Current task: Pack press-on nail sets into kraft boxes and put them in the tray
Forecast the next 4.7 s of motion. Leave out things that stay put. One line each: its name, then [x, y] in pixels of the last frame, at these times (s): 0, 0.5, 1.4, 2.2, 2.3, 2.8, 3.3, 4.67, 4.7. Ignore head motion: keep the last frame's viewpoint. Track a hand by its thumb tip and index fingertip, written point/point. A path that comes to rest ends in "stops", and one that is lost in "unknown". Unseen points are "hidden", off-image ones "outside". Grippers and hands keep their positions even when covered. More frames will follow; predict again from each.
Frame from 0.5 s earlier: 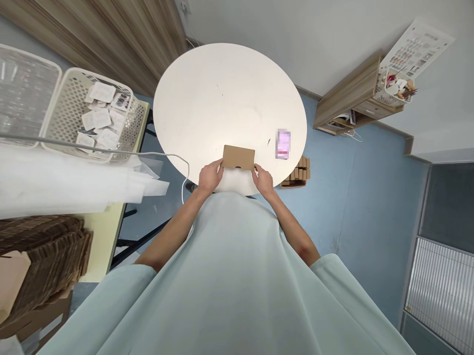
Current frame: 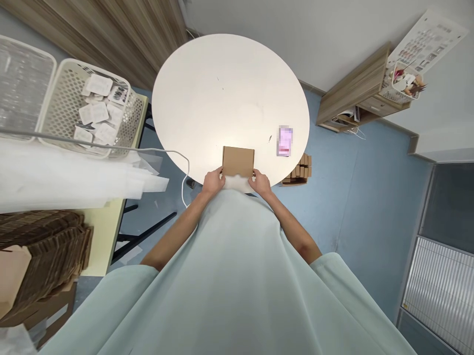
small kraft cardboard box: [238, 162] [239, 161] [241, 165] [242, 166] [242, 166] [241, 166] [244, 181] [314, 195] [315, 193]
left hand: [224, 177]/[227, 169] [223, 174]/[226, 168] [225, 163]/[222, 159] [228, 167]/[226, 161] [228, 168]/[227, 162] [228, 167]/[226, 162] [234, 189]/[231, 184] [310, 195]/[302, 192] [311, 195]/[304, 192]
right hand: [252, 178]/[250, 171] [253, 173]/[251, 168] [257, 164]/[256, 165] [256, 167]/[256, 163] [256, 167]/[256, 163] [257, 165]/[256, 163] [256, 186]/[259, 185] [325, 200]/[322, 202] [325, 199]/[322, 201]

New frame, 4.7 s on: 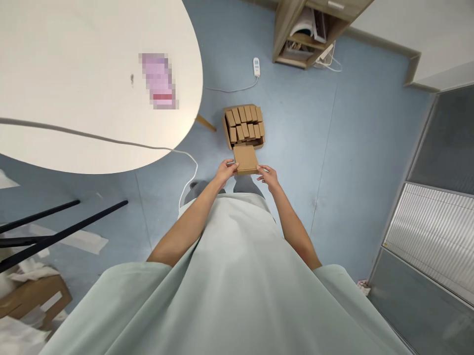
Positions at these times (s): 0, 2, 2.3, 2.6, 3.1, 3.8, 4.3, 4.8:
left hand: [240, 162]/[235, 159] [252, 145]/[248, 147] [248, 143]/[244, 143] [227, 152]/[225, 152] [100, 199]/[110, 191] outside outside outside
right hand: [256, 165]/[257, 167] [259, 149]/[260, 151] [263, 143]/[264, 144] [245, 145]/[250, 145] [135, 183]/[154, 173] outside outside outside

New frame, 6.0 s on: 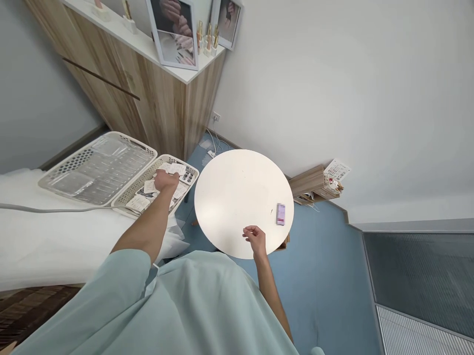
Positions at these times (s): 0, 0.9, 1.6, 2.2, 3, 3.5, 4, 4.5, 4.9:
white card of dark press-on nails: hidden [168, 181] [250, 200] [267, 212] [249, 209] [241, 210] [263, 220] [269, 221] [264, 217]
small white press-on nail card: hidden hidden [239, 197] [254, 210] [183, 191] hidden hidden hidden hidden
left hand: [180, 174]/[169, 171] [179, 176]/[176, 179] [249, 205]/[242, 207] [255, 205]/[249, 209] [183, 187]/[180, 192] [236, 208]/[235, 221] [261, 217]/[252, 224] [268, 219]/[263, 224] [265, 219]/[263, 219]
right hand: [244, 229]/[245, 230] [238, 232]/[239, 233] [257, 204]/[255, 204] [273, 217]/[269, 219] [254, 212]/[254, 217] [248, 213]/[247, 214] [273, 215]/[266, 219] [276, 214]/[271, 218] [270, 209]/[267, 211]

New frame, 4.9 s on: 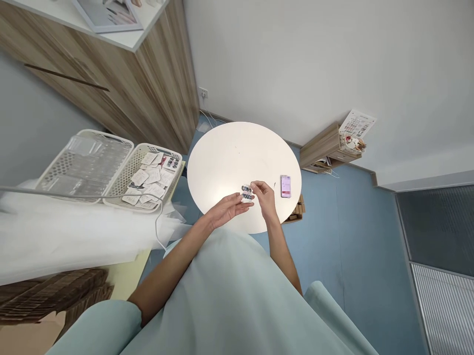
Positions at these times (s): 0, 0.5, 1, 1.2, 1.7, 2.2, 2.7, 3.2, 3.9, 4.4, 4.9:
white card of dark press-on nails: [247, 193] [243, 189] [247, 191] [244, 194] [243, 197] [241, 194] [243, 197] [242, 197] [230, 197] [216, 199] [212, 197]
left hand: [245, 195]/[248, 195] [244, 195]/[239, 186] [242, 193]/[239, 192] [242, 193]/[241, 196] [239, 191]/[239, 194] [237, 192]/[234, 186] [238, 196]/[235, 197] [240, 197]/[235, 197] [224, 198]/[221, 200] [187, 204]/[187, 204] [141, 197]/[143, 196]
right hand: [252, 183]/[252, 186] [249, 183]/[250, 187] [257, 185]/[256, 189] [254, 189]/[253, 193] [250, 201]/[249, 201] [250, 204]/[249, 204] [254, 199]/[254, 198] [249, 192]/[247, 190] [224, 204]/[224, 186] [211, 206]/[210, 188] [185, 198]/[184, 200]

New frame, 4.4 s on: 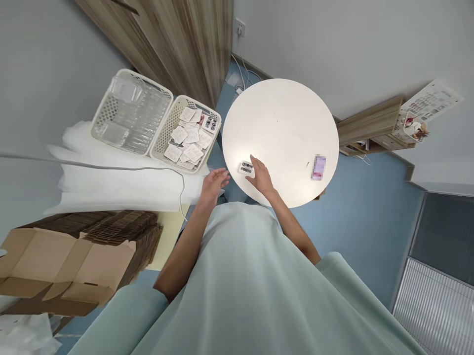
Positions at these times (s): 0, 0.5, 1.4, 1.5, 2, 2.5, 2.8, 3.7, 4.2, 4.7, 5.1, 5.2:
clear hinged plastic case: hidden hidden [105, 130] [105, 129] [137, 130] [235, 158] [257, 165] [282, 183] [280, 185] [280, 188] stops
left hand: [228, 171]/[226, 170] [186, 157]/[186, 155] [124, 110]/[108, 109] [127, 114]/[107, 110] [162, 127]/[127, 112] [242, 161]/[229, 148] [264, 167]/[252, 156] [289, 185]/[280, 173] [288, 191]/[277, 177] [284, 195]/[278, 178] [280, 186]/[273, 170] [278, 182]/[271, 170]
right hand: [245, 175]/[246, 156] [225, 164]/[223, 166] [187, 156]/[186, 161] [190, 158]/[190, 162] [202, 160]/[200, 162] [235, 167]/[243, 162] [263, 173]/[266, 171] [288, 188]/[285, 181] [282, 196]/[280, 184] [285, 199]/[281, 186] [286, 197]/[283, 185] [288, 195]/[284, 184]

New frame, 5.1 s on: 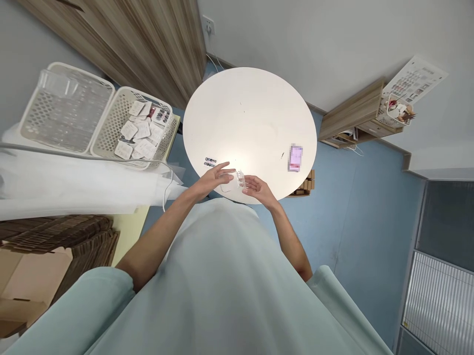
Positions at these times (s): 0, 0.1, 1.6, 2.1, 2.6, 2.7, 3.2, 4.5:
white card of dark press-on nails: [210, 162] [210, 162] [210, 162] [212, 163] [213, 165] [216, 164] [260, 163] [277, 178]
clear hinged plastic case: [235, 181] [234, 181] [187, 181] [159, 187] [171, 185] [180, 183] [235, 175] [275, 171]
left hand: [235, 178]/[233, 162] [233, 174]/[231, 162] [182, 187]/[179, 174] [152, 193]/[151, 181] [166, 191]/[166, 178] [176, 188]/[174, 175] [232, 179]/[227, 166] [275, 175]/[266, 162]
right hand: [242, 190]/[243, 178] [244, 188]/[244, 177] [214, 168]/[219, 161] [213, 168]/[217, 160] [217, 164]/[221, 162] [222, 164]/[225, 162] [263, 165]/[268, 165] [285, 170]/[282, 169]

